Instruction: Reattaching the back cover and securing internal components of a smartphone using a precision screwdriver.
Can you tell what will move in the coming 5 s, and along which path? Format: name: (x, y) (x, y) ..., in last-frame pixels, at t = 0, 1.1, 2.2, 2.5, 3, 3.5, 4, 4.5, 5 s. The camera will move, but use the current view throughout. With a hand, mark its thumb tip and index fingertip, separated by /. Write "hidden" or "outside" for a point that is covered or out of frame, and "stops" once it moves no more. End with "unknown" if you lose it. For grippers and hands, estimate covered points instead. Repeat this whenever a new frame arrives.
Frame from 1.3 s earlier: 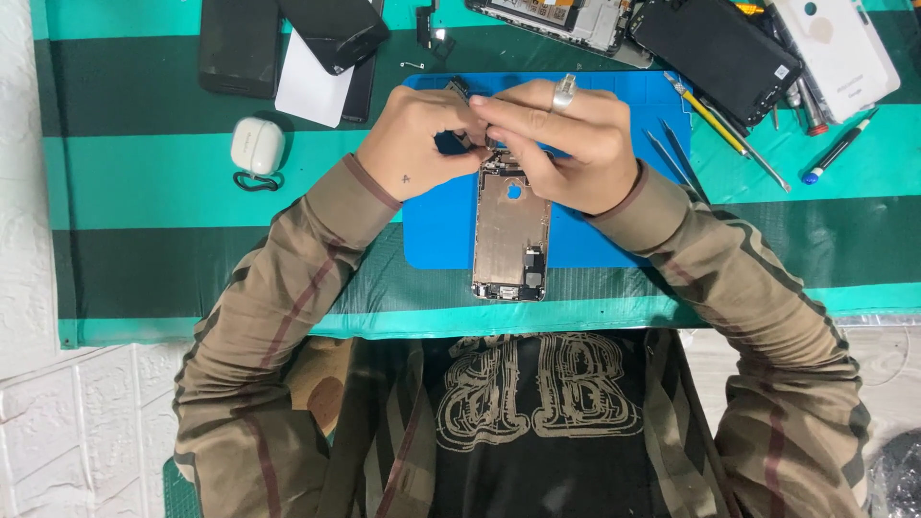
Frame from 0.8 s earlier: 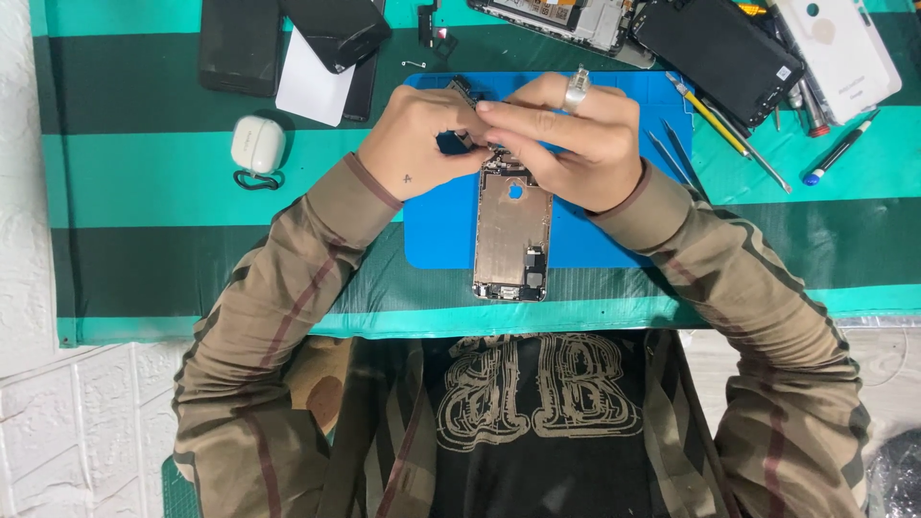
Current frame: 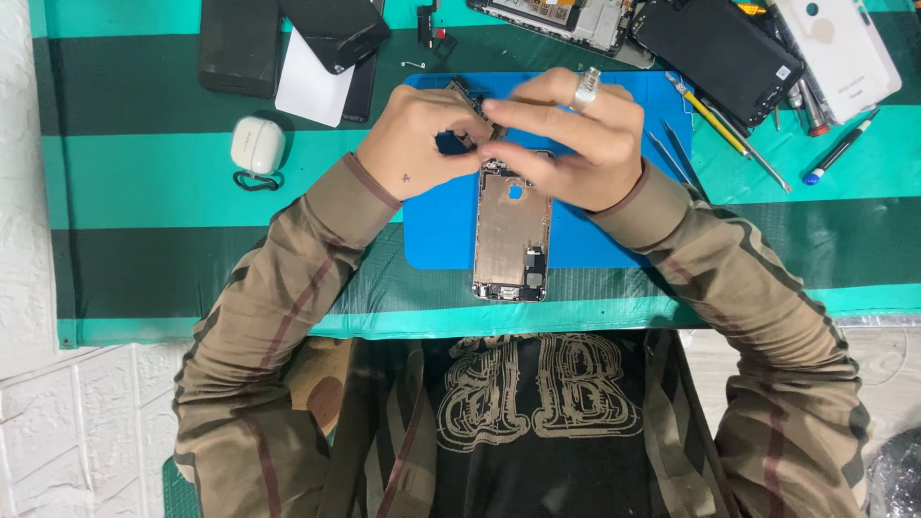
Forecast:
black precision screwdriver: (497, 131) (491, 129) (495, 130) (498, 127) (545, 101) (555, 103) (563, 102) (549, 120) (535, 128)
left hand: (491, 145)/(487, 144) (469, 137)/(484, 144) (491, 146)/(489, 147) (488, 142)/(491, 137) (512, 161)/(509, 143) (511, 152)/(520, 132) (520, 155)/(516, 124) (517, 153)/(519, 123) (516, 169)/(523, 107)
right hand: (481, 154)/(490, 112) (482, 146)/(477, 106) (498, 135)/(485, 106) (500, 130)/(489, 104) (547, 109)/(569, 50) (558, 108)/(590, 52) (568, 102)/(606, 48) (545, 128)/(567, 88) (526, 138)/(545, 108)

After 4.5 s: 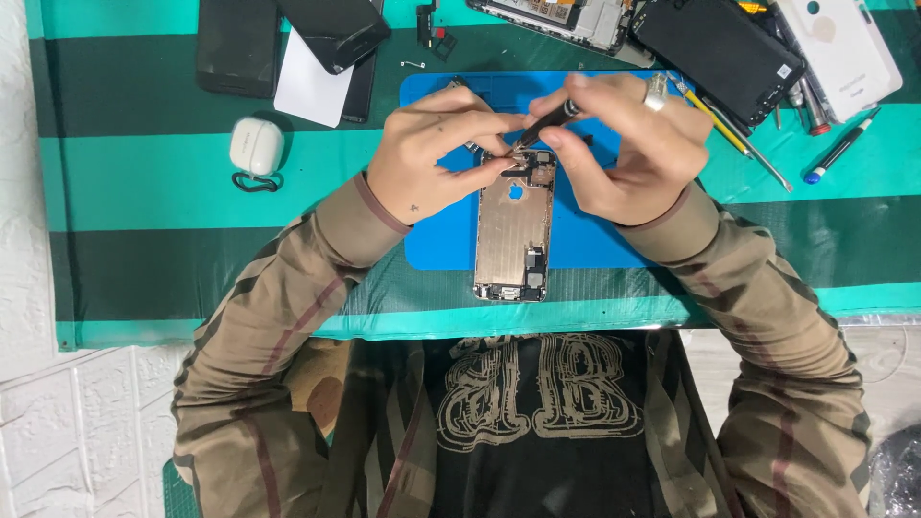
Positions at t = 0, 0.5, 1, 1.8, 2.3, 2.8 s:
black precision screwdriver: (550, 121) (536, 129) (510, 129) hidden hidden hidden
left hand: (517, 153)/(520, 123) (517, 170)/(524, 107) (491, 186)/(489, 149) (489, 188)/(483, 154) stops
right hand: (546, 128)/(569, 89) (527, 139)/(546, 108) (506, 141)/(515, 111) (495, 145)/(499, 126) (493, 145)/(493, 126) (490, 148)/(491, 132)

